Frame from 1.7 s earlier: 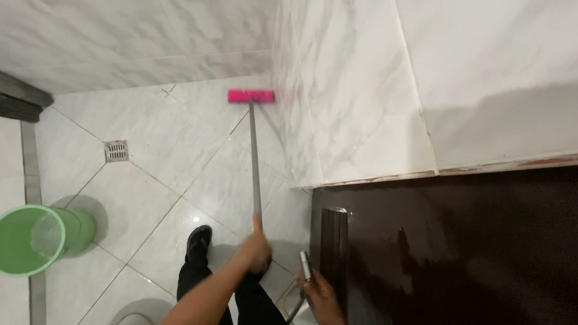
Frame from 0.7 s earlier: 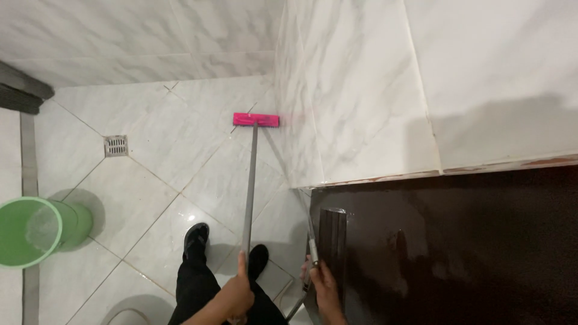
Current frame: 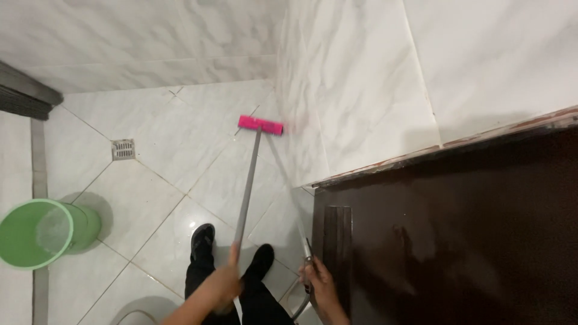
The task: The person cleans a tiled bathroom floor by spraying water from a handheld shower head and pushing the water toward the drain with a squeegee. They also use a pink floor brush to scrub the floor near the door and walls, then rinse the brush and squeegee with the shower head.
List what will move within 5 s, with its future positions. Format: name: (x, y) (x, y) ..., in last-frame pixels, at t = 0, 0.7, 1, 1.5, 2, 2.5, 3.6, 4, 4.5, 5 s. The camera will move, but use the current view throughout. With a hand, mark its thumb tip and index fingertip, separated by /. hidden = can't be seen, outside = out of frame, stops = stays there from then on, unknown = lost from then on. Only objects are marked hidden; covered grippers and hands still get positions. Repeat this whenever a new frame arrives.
pink floor brush with grey handle: (260, 125) (247, 129) (244, 127) (230, 108) (199, 152) (160, 180) (165, 169) (201, 175) (219, 191) (220, 186)
chrome handheld shower head: (307, 257) (297, 256) (287, 256) (258, 271) (177, 282) (183, 280) (193, 284) (222, 286) (241, 296) (253, 296)
left hand: (233, 284)/(229, 242) (188, 284)/(189, 261) (194, 288)/(194, 263) (219, 224)/(214, 209) (138, 302)/(142, 284) outside outside/(109, 299) (116, 317)/(130, 289) outside/(145, 308) outside/(166, 304)
right hand: (309, 266)/(303, 258) (298, 261)/(291, 253) (290, 260)/(282, 253) (258, 275)/(253, 273) (176, 287)/(177, 281) (185, 266)/(183, 266) (193, 272)/(193, 272) (226, 273)/(226, 271) (247, 287)/(245, 280) (260, 288)/(257, 282)

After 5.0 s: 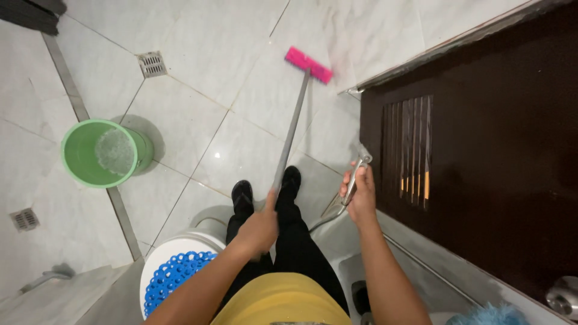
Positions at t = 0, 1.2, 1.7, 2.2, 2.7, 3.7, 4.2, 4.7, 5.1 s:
pink floor brush with grey handle: (309, 66) (338, 111) (329, 113) (322, 110) (280, 64) outside outside outside outside
chrome handheld shower head: (355, 176) (344, 190) (341, 187) (335, 187) (311, 196) (319, 129) (317, 118) (342, 112) (353, 116)
left hand: (271, 222)/(269, 191) (213, 185)/(228, 171) (179, 181)/(197, 165) (199, 181)/(211, 162) (192, 191)/(196, 167) (237, 164)/(237, 137) (261, 135)/(251, 115) (276, 145)/(263, 123) (269, 186)/(262, 160)
right hand: (363, 167)/(355, 164) (354, 182)/(345, 179) (349, 181)/(337, 176) (341, 183)/(331, 176) (313, 191)/(301, 189) (324, 128)/(311, 125) (321, 118)/(308, 115) (350, 111)/(337, 105) (357, 122)/(347, 111)

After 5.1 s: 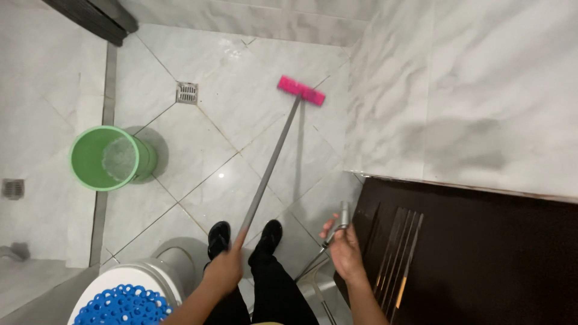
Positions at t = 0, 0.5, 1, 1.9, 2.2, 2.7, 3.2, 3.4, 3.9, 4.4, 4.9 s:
pink floor brush with grey handle: (302, 91) (318, 68) (326, 103) (301, 99) (298, 100) (298, 100) (293, 97) (307, 91) (339, 72) (335, 43) (240, 28)
chrome handheld shower head: (338, 223) (335, 233) (353, 247) (286, 241) (283, 237) (289, 240) (295, 242) (295, 241) (318, 223) (273, 211) (228, 176)
left hand: (238, 258)/(241, 228) (281, 198)/(280, 176) (223, 236)/(224, 208) (183, 159)/(182, 154) (178, 154)/(177, 150) (173, 154)/(172, 149) (166, 149)/(162, 149) (174, 133)/(169, 131) (197, 99)/(194, 91) (200, 26)/(209, 27) (35, 40)/(49, 35)
right hand: (339, 232)/(334, 215) (337, 240)/(330, 223) (360, 256)/(355, 235) (296, 246)/(296, 226) (295, 242)/(293, 223) (304, 245)/(302, 225) (309, 250)/(306, 229) (307, 248)/(307, 228) (333, 228)/(328, 212) (283, 218)/(278, 201) (236, 179)/(232, 166)

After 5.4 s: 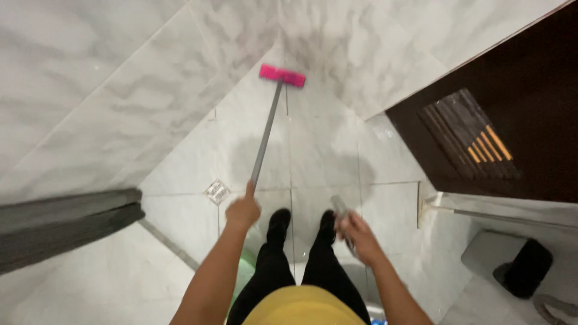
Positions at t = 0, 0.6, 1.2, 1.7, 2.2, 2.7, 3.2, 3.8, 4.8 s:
pink floor brush with grey handle: (283, 76) (290, 85) (303, 98) (319, 105) (386, 161) (374, 173) (409, 144) (417, 143) (404, 151)
chrome handheld shower head: (344, 221) (352, 226) (357, 230) (360, 234) (379, 256) (418, 275) (459, 274) (467, 277) (480, 283)
left hand: (252, 203)/(250, 183) (254, 217)/(256, 190) (244, 220)/(249, 196) (259, 220)/(264, 198) (281, 228)/(302, 209) (277, 228)/(286, 212) (316, 234)/(325, 215) (374, 245)/(373, 223) (365, 221)/(355, 207)
right hand: (344, 222)/(340, 215) (351, 224)/(344, 219) (362, 222)/(353, 219) (365, 228)/(357, 223) (389, 252)/(378, 242) (427, 276)/(418, 264) (470, 275)/(456, 261) (477, 278)/(463, 266) (493, 283)/(477, 271)

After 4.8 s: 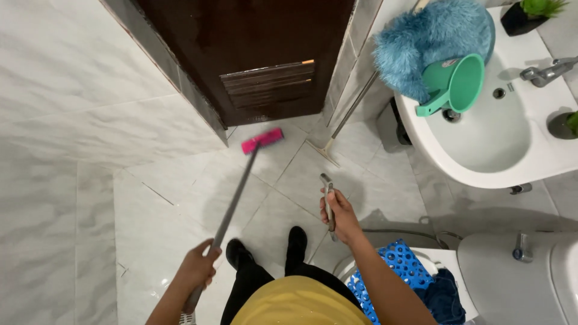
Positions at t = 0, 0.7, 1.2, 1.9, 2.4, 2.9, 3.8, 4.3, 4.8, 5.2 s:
pink floor brush with grey handle: (262, 141) (249, 129) (264, 147) (233, 183) (239, 168) (247, 160) stops
chrome handheld shower head: (328, 199) (314, 189) (287, 201) (271, 168) (259, 158) (288, 142) (375, 145) (342, 155) (305, 192) (314, 189)
long-handled metal squeegee: (357, 103) (357, 103) (357, 103) (357, 103) (357, 103) (357, 103) (311, 148) (284, 174) (253, 189) (255, 184)
left hand: (218, 251)/(212, 244) (257, 223)/(247, 211) (223, 190)/(231, 182) (197, 63)/(190, 69) (159, 24)/(145, 24) (269, 121)/(265, 120) (364, 69)/(371, 78) (291, 154)/(291, 150) (237, 230)/(234, 220) (233, 232)/(230, 215)
right hand: (331, 191)/(322, 191) (315, 178)/(308, 182) (291, 192)/(281, 196) (275, 162)/(269, 160) (261, 155)/(256, 154) (290, 139)/(284, 138) (378, 143)/(369, 141) (344, 152)/(337, 154) (304, 186)/(299, 188) (314, 185)/(309, 183)

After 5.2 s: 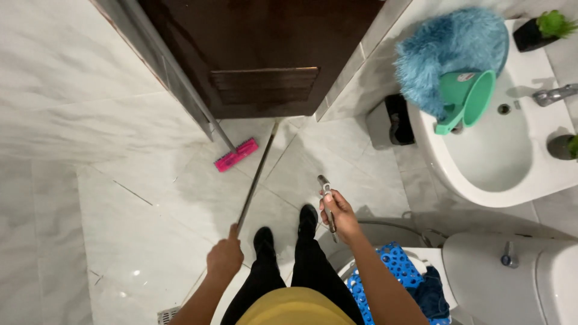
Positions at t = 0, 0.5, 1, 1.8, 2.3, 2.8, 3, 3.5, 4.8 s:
chrome handheld shower head: (327, 200) (352, 187) (369, 169) (350, 175) (339, 185) (325, 200) (306, 189) (277, 203) (231, 210)
long-handled metal squeegee: (254, 187) (274, 184) (294, 173) (290, 248) (298, 252) (285, 280) (255, 266) (191, 224) (196, 289)
left hand: (238, 243)/(232, 225) (264, 243)/(259, 227) (303, 220)/(292, 206) (305, 313)/(289, 297) (316, 299)/(306, 285) outside/(299, 318) (290, 311)/(276, 301) (211, 259)/(203, 246) outside
right hand: (328, 196)/(320, 193) (353, 179)/(341, 180) (367, 162)/(359, 169) (349, 169)/(341, 177) (336, 179)/(329, 186) (319, 194)/(314, 202) (301, 186)/(295, 192) (273, 196)/(269, 202) (224, 205)/(223, 210)

